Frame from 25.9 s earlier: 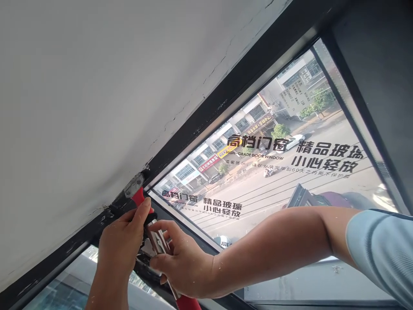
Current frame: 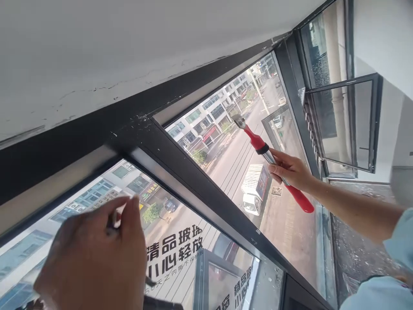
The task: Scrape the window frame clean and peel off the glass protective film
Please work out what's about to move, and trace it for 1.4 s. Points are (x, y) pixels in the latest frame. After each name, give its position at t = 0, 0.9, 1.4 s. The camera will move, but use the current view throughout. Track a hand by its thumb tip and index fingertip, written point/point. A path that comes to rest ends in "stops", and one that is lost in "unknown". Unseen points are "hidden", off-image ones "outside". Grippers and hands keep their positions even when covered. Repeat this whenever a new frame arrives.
red-handled scraper: (271, 160) (271, 164) (279, 163)
small dark hand tool: (116, 227) (102, 222) (94, 219)
right hand: (270, 166)/(261, 149) (268, 164)/(259, 154) (275, 164)/(268, 158)

